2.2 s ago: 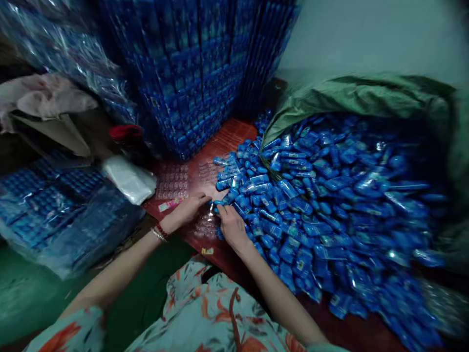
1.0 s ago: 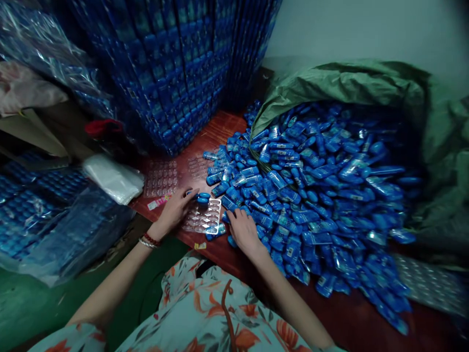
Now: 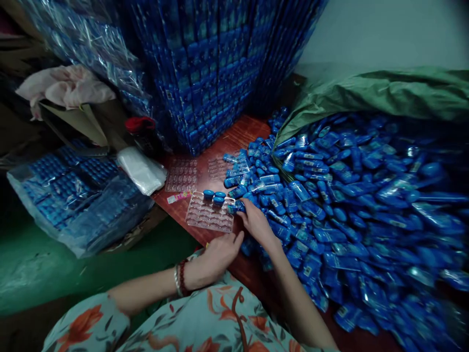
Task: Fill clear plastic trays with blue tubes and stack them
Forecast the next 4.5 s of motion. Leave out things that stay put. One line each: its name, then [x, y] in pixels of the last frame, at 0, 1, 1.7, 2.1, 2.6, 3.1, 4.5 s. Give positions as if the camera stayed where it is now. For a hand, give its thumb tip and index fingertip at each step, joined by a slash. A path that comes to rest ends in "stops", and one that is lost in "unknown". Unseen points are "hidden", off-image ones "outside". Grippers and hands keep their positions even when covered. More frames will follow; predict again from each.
blue tube: [219, 225] [200, 206] [201, 201] [204, 200] [207, 198] stops
blue tube: [236, 207] [221, 204] [223, 197] stops
blue tube: hidden hidden hidden hidden [249, 184] [196, 205] [209, 201]
blue tube: hidden hidden [229, 213] [248, 209] [261, 214] [223, 208] [222, 202]
left hand: [231, 246]/[243, 235] [196, 209]/[203, 202] [197, 207]/[208, 203] [214, 202]/[214, 191] [243, 187]/[250, 184] [195, 207]/[196, 201] [247, 218]/[250, 214]
right hand: [240, 211]/[238, 201] [232, 211]/[225, 204] [236, 217]/[230, 212] [249, 209]/[249, 202] [258, 214]/[258, 209] [228, 212]/[219, 207] [249, 202]/[245, 191]

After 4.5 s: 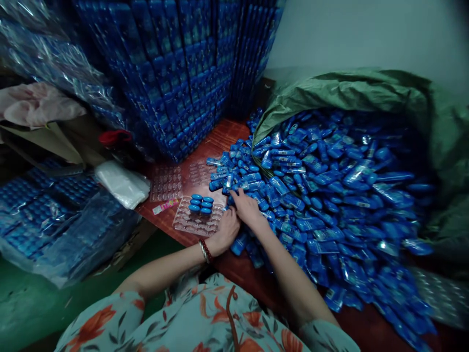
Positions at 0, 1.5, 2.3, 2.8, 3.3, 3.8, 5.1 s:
blue tube: [232, 198] [206, 209] stops
blue tube: hidden hidden [208, 175] [207, 175] [174, 219] [197, 219] [197, 212]
blue tube: hidden hidden [231, 201] [217, 215] [200, 218] [206, 218] [209, 213]
left hand: [234, 219]/[237, 215] [192, 205]/[197, 193] [205, 176]/[211, 170] [205, 178]/[210, 166] [172, 222]/[172, 211] [191, 225]/[200, 223] [186, 239]/[192, 226]
right hand: [234, 204]/[229, 193] [226, 211]/[221, 200] [230, 201]/[232, 193] [218, 219]/[221, 214] [211, 220]/[204, 220] [213, 223]/[203, 216] [229, 223]/[228, 218]

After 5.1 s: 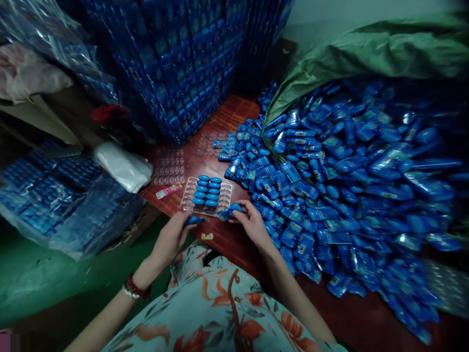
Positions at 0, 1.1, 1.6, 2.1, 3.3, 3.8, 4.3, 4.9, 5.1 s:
clear plastic tray: [207, 198] [207, 198] [208, 194] [229, 199] stops
blue tube: [194, 221] [199, 202] [209, 206] [220, 210] stops
blue tube: [232, 210] [213, 208] [215, 208] stops
blue tube: hidden hidden hidden hidden [239, 231] [187, 173] [198, 183] [207, 187] [212, 186]
blue tube: hidden [247, 214] [244, 211] [254, 205] [240, 184] [231, 173] [240, 194] [244, 196] [245, 197]
left hand: [192, 225]/[197, 212] [195, 212]/[207, 202] [218, 198]/[221, 182] [238, 221]/[248, 214] [234, 233]/[243, 227] [188, 174]/[187, 168] [198, 185]/[201, 184] [204, 190]/[211, 187] [204, 190]/[215, 186]
right hand: [236, 210]/[235, 205] [212, 213]/[206, 206] [248, 210]/[247, 200] [249, 207]/[251, 201] [247, 186]/[245, 179] [235, 183]/[226, 182] [247, 198]/[235, 192] [250, 198]/[240, 194] [252, 198]/[241, 193]

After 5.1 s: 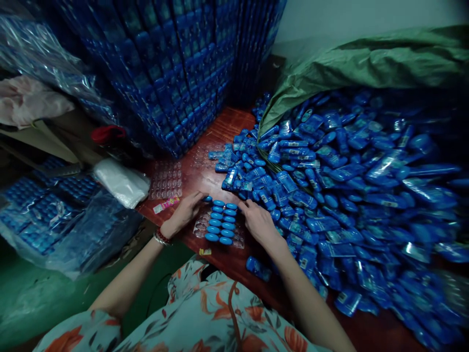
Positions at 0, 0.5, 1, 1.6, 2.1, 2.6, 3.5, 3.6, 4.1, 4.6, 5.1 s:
blue tube: [207, 199] [210, 190] stops
blue tube: [241, 208] [243, 195] stops
blue tube: [258, 268] [258, 268] [260, 269] [215, 262] [197, 197] [208, 198] stops
blue tube: hidden hidden hidden [265, 228] [243, 207] stops
blue tube: hidden hidden hidden hidden hidden hidden [291, 201] [305, 204] [256, 216] [243, 212] [244, 210]
left hand: [199, 203]/[210, 199] [207, 193]/[214, 187] [252, 278]/[258, 263] [213, 262]/[219, 254] [195, 200]/[197, 195] [203, 202]/[214, 198] [270, 204]/[276, 196] [273, 204]/[277, 200] [199, 209]/[199, 203] [196, 208]/[207, 204] [200, 209]/[208, 202]
right hand: [248, 210]/[237, 205] [248, 200]/[238, 195] [285, 239]/[279, 235] [263, 233]/[262, 225] [246, 211]/[242, 204] [246, 209]/[239, 203] [286, 199]/[291, 194] [301, 204]/[304, 199] [263, 222]/[258, 212] [252, 216]/[240, 215] [252, 218]/[240, 203]

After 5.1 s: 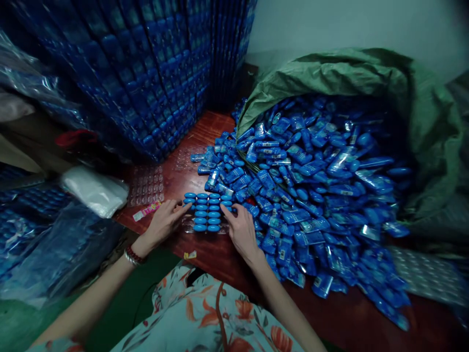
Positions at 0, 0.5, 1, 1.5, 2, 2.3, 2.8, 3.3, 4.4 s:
blue tube: hidden [234, 175] [170, 215] [187, 216] stops
blue tube: hidden hidden hidden hidden hidden hidden [213, 183] [161, 205] [186, 221]
blue tube: hidden hidden hidden hidden hidden hidden [235, 180] [227, 222] [225, 224]
left hand: [183, 212]/[191, 205] [220, 183]/[226, 182] [166, 219]/[168, 214] [179, 223]/[189, 222] [184, 213]/[194, 210] [211, 183]/[214, 176] [211, 181]/[216, 178] [157, 205]/[147, 193] [192, 240]/[204, 225]
right hand: [234, 217]/[223, 203] [243, 193]/[236, 192] [235, 223]/[230, 216] [229, 219]/[219, 216] [238, 198]/[234, 193] [225, 182]/[232, 176] [240, 184]/[237, 178] [233, 229]/[223, 224] [254, 212]/[252, 204]

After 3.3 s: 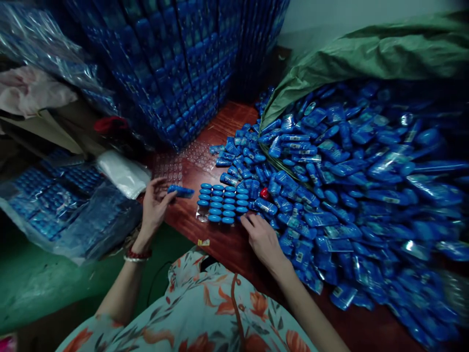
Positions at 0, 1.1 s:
blue tube: [180, 192] [202, 209]
left hand: [176, 192]/[168, 179] [207, 228]/[219, 216]
right hand: [249, 224]/[238, 218] [271, 209]/[270, 200]

